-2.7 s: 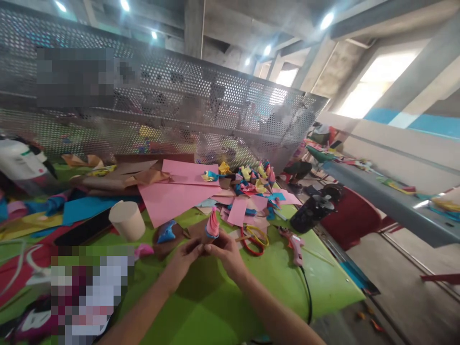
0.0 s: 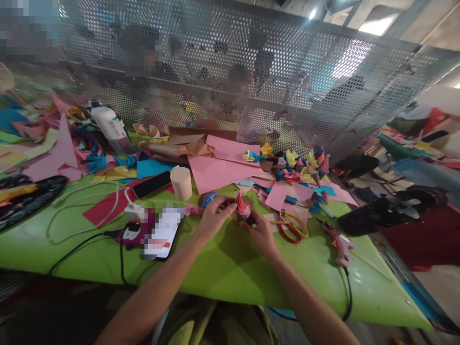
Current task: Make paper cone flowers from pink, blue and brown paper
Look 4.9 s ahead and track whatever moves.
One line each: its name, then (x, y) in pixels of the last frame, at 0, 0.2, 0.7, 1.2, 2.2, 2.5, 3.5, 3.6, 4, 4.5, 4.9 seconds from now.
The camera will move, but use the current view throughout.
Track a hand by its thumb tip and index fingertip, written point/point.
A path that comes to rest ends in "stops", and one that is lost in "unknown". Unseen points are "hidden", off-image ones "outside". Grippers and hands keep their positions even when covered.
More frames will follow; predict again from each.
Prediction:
left hand: (236, 204)/(237, 203) (236, 204)/(237, 203) (237, 205)/(237, 200) (247, 220)/(245, 207) (245, 213)/(244, 206) (246, 215)/(244, 206) (245, 212)/(242, 205) (246, 215)/(244, 208) (247, 222)/(246, 214) (242, 217)/(241, 211) (244, 218)/(242, 211)
right hand: (239, 222)/(241, 221) (240, 222)/(240, 219) (240, 218)/(242, 215) (239, 220)/(241, 218) (237, 220)/(242, 219) (238, 221)/(243, 220) (250, 216)/(248, 212) (252, 216)/(250, 212) (252, 217)/(254, 215) (258, 218)/(255, 217) (256, 219)/(251, 214)

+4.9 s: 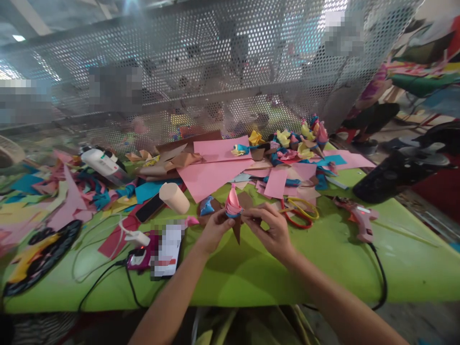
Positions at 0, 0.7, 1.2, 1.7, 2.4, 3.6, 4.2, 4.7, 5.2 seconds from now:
pink and blue paper flower in brown cone: (234, 210) (233, 211) (233, 210) (236, 211) (231, 208) (320, 136) (320, 138) (317, 136) (316, 136)
left hand: (236, 221)/(237, 212) (236, 221)/(238, 212) (236, 220)/(237, 212) (238, 223)/(240, 213) (240, 218)/(235, 207) (231, 212)/(229, 202) stops
right hand: (247, 220)/(240, 216) (247, 222)/(239, 215) (245, 222)/(238, 216) (243, 216)/(249, 213) (232, 224)/(237, 220) (313, 142)/(320, 138) (311, 151)/(317, 149) (311, 150)/(316, 147) unknown

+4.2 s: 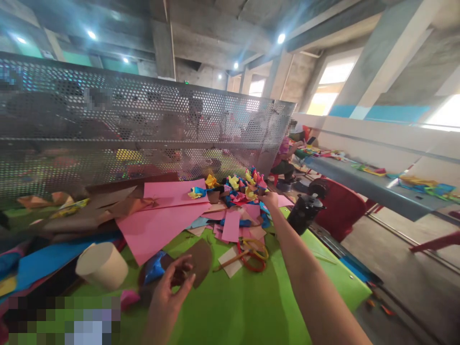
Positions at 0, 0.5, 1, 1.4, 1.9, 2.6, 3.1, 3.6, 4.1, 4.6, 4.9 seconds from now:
left hand: (192, 273)/(189, 260) (192, 273)/(188, 260) (193, 273)/(189, 259) (193, 272)/(189, 258) (182, 268)/(189, 257) (192, 267)/(189, 271) (188, 270)/(182, 280) (186, 273)/(191, 269) (183, 271)/(186, 273) (182, 275)/(184, 276) (180, 276)/(183, 278)

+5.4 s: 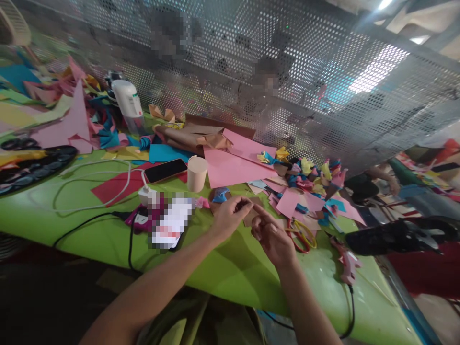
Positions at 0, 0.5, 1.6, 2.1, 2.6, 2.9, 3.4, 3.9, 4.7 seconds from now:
folded blue paper piece: (220, 196) (220, 196) (220, 196) (220, 196) (220, 196) (220, 196) (224, 196) (227, 194) (252, 188)
small folded pink paper piece: (203, 203) (203, 203) (203, 203) (203, 203) (203, 203) (203, 203) (225, 190) (228, 187) (244, 189)
left hand: (250, 204)/(251, 206) (245, 228)/(245, 227) (269, 225)/(283, 218) unknown
right hand: (269, 224)/(254, 207) (210, 255)/(208, 252) (290, 235)/(282, 241) (288, 240)/(287, 233) (288, 240)/(287, 234) (285, 240)/(283, 234) (287, 241)/(284, 235) (289, 244)/(286, 237) (288, 246)/(284, 239)

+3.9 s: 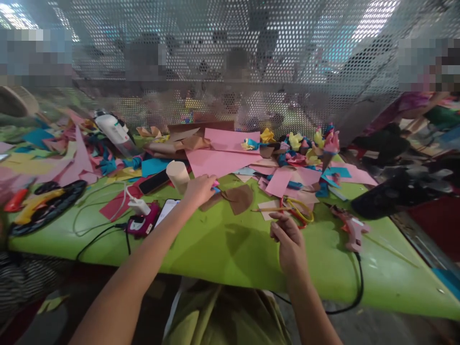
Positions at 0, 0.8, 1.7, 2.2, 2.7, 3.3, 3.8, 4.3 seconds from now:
folded blue paper piece: (216, 190) (240, 177) stops
small folded pink paper piece: (215, 183) (232, 181) stops
square brown paper sheet: (211, 200) (211, 200) (214, 215) (220, 220) (223, 218) (208, 211) (213, 221) (210, 218)
left hand: (213, 191)/(217, 181) (227, 184)/(234, 168) (207, 242)/(212, 230) (214, 226)/(215, 207) (220, 227)/(215, 207) (206, 208)/(205, 203) (206, 213)/(203, 219) (192, 212)/(192, 217)
right hand: (272, 223)/(271, 217) (272, 226)/(270, 220) (237, 217)/(231, 206) (235, 252)/(223, 238) (236, 253)/(225, 239) (239, 251)/(229, 231) (230, 233)/(222, 208) (231, 221)/(234, 224)

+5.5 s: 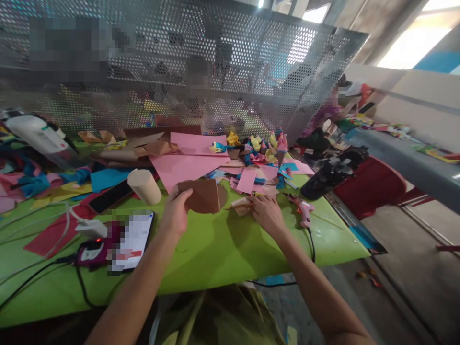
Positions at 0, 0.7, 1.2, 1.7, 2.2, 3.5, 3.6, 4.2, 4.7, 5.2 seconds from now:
square brown paper sheet: (199, 196) (186, 192) (185, 189) (201, 192) (199, 198) (198, 201) (198, 201) (204, 207) stops
scissors with red and yellow handles: (259, 198) (253, 204) (253, 204) (253, 204) (255, 206) (240, 223) (239, 223) (237, 225) stops
left hand: (193, 189)/(190, 185) (181, 188)/(177, 183) (178, 185)/(172, 181) (197, 187)/(194, 182) (197, 189)/(197, 185) (194, 186)/(194, 187) (194, 185)/(194, 187) (204, 193)/(201, 191) stops
right hand: (254, 206)/(248, 198) (230, 221)/(226, 205) (180, 257)/(181, 227) (242, 227)/(234, 221) (261, 212)/(257, 200) (251, 226)/(233, 228) (251, 226)/(232, 228) (245, 225)/(228, 230) (245, 226)/(229, 232) (245, 227)/(230, 233)

